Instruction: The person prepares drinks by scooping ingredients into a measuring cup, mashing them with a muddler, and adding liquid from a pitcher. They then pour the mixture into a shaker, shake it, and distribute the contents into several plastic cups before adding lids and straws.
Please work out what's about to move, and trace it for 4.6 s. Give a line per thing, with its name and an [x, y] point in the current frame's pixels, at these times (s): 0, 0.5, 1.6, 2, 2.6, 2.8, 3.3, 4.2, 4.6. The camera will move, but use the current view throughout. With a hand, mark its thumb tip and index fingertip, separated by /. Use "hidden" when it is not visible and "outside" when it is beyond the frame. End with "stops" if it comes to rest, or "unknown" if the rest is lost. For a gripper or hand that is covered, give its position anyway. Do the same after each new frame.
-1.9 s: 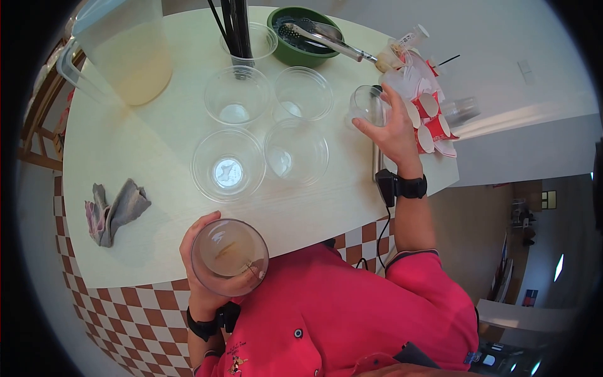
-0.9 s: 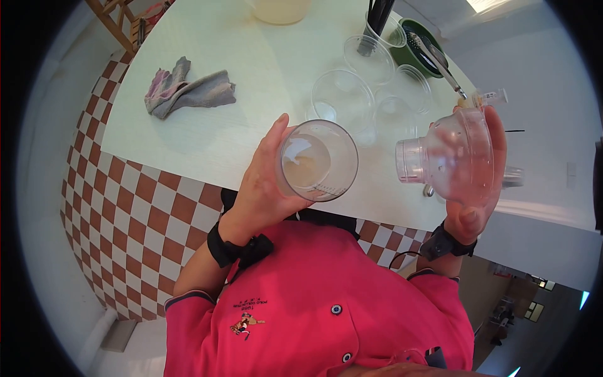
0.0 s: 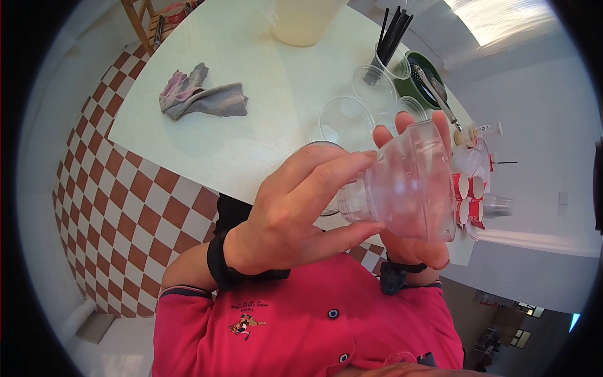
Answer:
clear plastic shaker cup: [325, 151] [325, 151] [325, 151] [325, 151] [325, 151] [325, 151] [325, 151] [334, 192] [340, 190]
clear domed shaker lid: [413, 184] [458, 175] [339, 176] [313, 180] [307, 188] [307, 189] [338, 175] [343, 183] [340, 180]
small clear shaker cap: [354, 201] [320, 196] [268, 188] [262, 191] [262, 188] [259, 189] [323, 181] [345, 179] [342, 178]
left hand: [366, 218]/[372, 158] [321, 212]/[326, 159] [289, 204]/[274, 155] [280, 209]/[271, 157] [283, 211]/[270, 158] [283, 215]/[260, 160] [338, 199]/[346, 147] [360, 204]/[346, 142] [364, 211]/[325, 134]
right hand: [450, 265]/[430, 117] [476, 260]/[473, 107] [369, 207]/[319, 148] [352, 213]/[300, 159] [340, 217]/[298, 162] [333, 224]/[285, 155] [343, 225]/[369, 129] [324, 214]/[363, 156] [323, 216]/[359, 158]

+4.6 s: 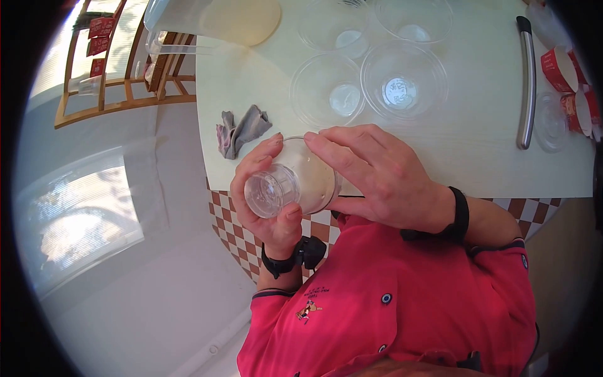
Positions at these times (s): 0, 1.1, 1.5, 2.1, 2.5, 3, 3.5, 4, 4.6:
clear plastic shaker cup: [328, 177] [357, 208] [354, 224] [345, 214] [351, 208] [362, 215] [349, 217] [355, 212] [351, 201]
clear domed shaker lid: [306, 175] [345, 231] [331, 250] [304, 239] [314, 232] [329, 250] [306, 247] [313, 238] [313, 218]
small clear shaker cap: [271, 191] [285, 261] [265, 291] [239, 261] [255, 248] [275, 274] [240, 269] [264, 247] [268, 223]
left hand: [296, 220]/[259, 149] [328, 284]/[273, 143] [342, 315]/[219, 178] [299, 280]/[239, 178] [353, 307]/[253, 169] [354, 320]/[242, 189] [339, 329]/[224, 175] [336, 317]/[238, 180] [338, 289]/[261, 160]
right hand: [335, 203]/[313, 141] [365, 270]/[356, 140] [360, 275]/[354, 154] [347, 274]/[323, 151] [347, 275]/[329, 151] [354, 283]/[343, 158] [346, 282]/[331, 158] [344, 274]/[325, 169] [342, 263]/[326, 151]

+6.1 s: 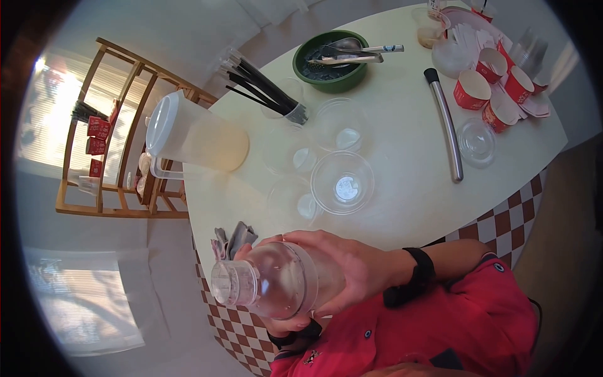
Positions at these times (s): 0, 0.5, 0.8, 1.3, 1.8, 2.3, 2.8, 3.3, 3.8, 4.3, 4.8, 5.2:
clear plastic shaker cup: [316, 278] [320, 283] [326, 281] [320, 275] [323, 272] [326, 270] [326, 268] [326, 267] [327, 264] [325, 261] [323, 254] [324, 253]
clear domed shaker lid: [278, 280] [286, 289] [292, 284] [286, 278] [290, 275] [296, 272] [297, 270] [298, 268] [300, 264] [298, 261] [298, 254] [299, 253]
small clear shaker cap: [234, 283] [243, 298] [249, 289] [246, 279] [252, 278] [257, 272] [259, 269] [261, 266] [265, 261] [264, 257] [266, 250] [266, 249]
left hand: [314, 325]/[233, 246] [321, 340]/[238, 248] [323, 334]/[244, 244] [316, 320]/[244, 244] [321, 321]/[248, 240] [323, 318]/[255, 236] unknown
right hand: [319, 315]/[287, 236] [326, 318]/[291, 239] [328, 315]/[297, 239] [324, 312]/[291, 237] [326, 310]/[293, 232] [330, 309]/[299, 229] unknown

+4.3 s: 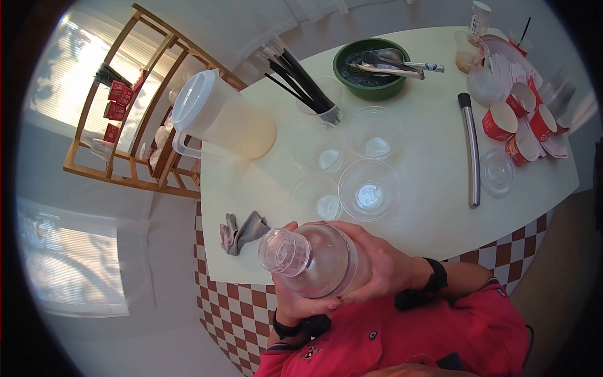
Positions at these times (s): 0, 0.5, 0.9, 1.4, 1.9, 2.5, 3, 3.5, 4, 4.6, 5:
clear plastic shaker cup: [344, 264] [343, 257] [344, 256] [343, 265] [343, 266] [341, 266] [339, 266] [342, 267] [345, 266] [341, 275] [340, 282]
clear domed shaker lid: [318, 260] [318, 254] [320, 252] [319, 265] [321, 269] [320, 269] [319, 269] [322, 267] [325, 266] [322, 276] [320, 285]
small clear shaker cap: [284, 252] [286, 244] [287, 244] [286, 262] [287, 269] [287, 269] [286, 267] [290, 263] [293, 261] [290, 276] [289, 285]
left hand: [336, 306]/[287, 222] [334, 298]/[289, 218] [336, 298]/[291, 216] [343, 320]/[284, 228] [345, 322]/[288, 229] [343, 322]/[288, 230] [341, 321]/[285, 229] [340, 321]/[292, 227] [341, 318]/[294, 225] [343, 327]/[290, 238] [342, 335]/[289, 246]

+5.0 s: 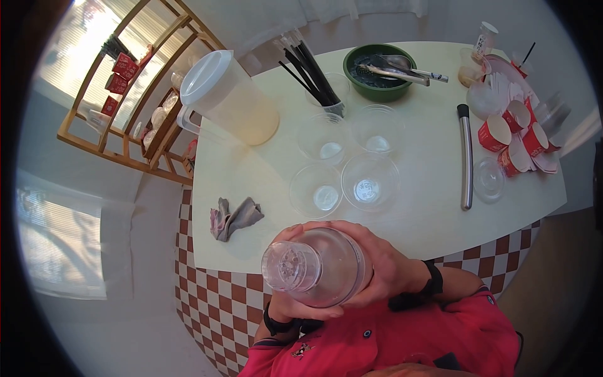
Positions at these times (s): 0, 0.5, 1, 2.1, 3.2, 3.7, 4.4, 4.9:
clear domed shaker lid: [323, 267] [322, 266] hidden hidden [326, 257] [327, 256] [330, 256] [335, 257]
small clear shaker cap: [290, 266] [290, 262] hidden hidden [297, 247] [299, 248] [302, 248] [307, 255]

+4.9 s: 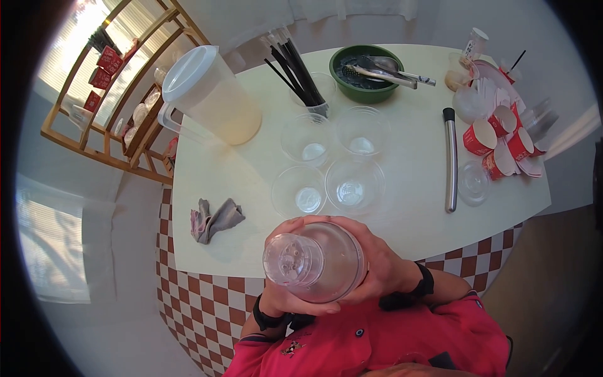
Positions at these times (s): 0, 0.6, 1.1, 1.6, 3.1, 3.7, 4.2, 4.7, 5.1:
clear plastic shaker cup: [335, 260] [337, 263] [327, 263] [322, 259] [324, 262] [326, 278] [324, 272] [316, 257] [336, 272]
clear domed shaker lid: [321, 262] [324, 264] [316, 265] [312, 261] [314, 262] [315, 277] [311, 272] [301, 259] [303, 272]
small clear shaker cap: [292, 260] [298, 261] [290, 267] [288, 264] [291, 258] [293, 268] [285, 268] [267, 260] [256, 279]
left hand: [338, 319]/[297, 218] [341, 320]/[300, 225] [335, 319]/[288, 223] [330, 316]/[283, 218] [332, 314]/[287, 221] [334, 326]/[286, 235] [330, 325]/[283, 229] [327, 316]/[268, 212] [329, 326]/[262, 217]
right hand: [334, 300]/[330, 220] [336, 306]/[332, 223] [331, 304]/[322, 222] [326, 298]/[317, 218] [327, 299]/[318, 221] [331, 315]/[320, 238] [328, 310]/[316, 231] [324, 299]/[310, 212] [332, 305]/[322, 218]

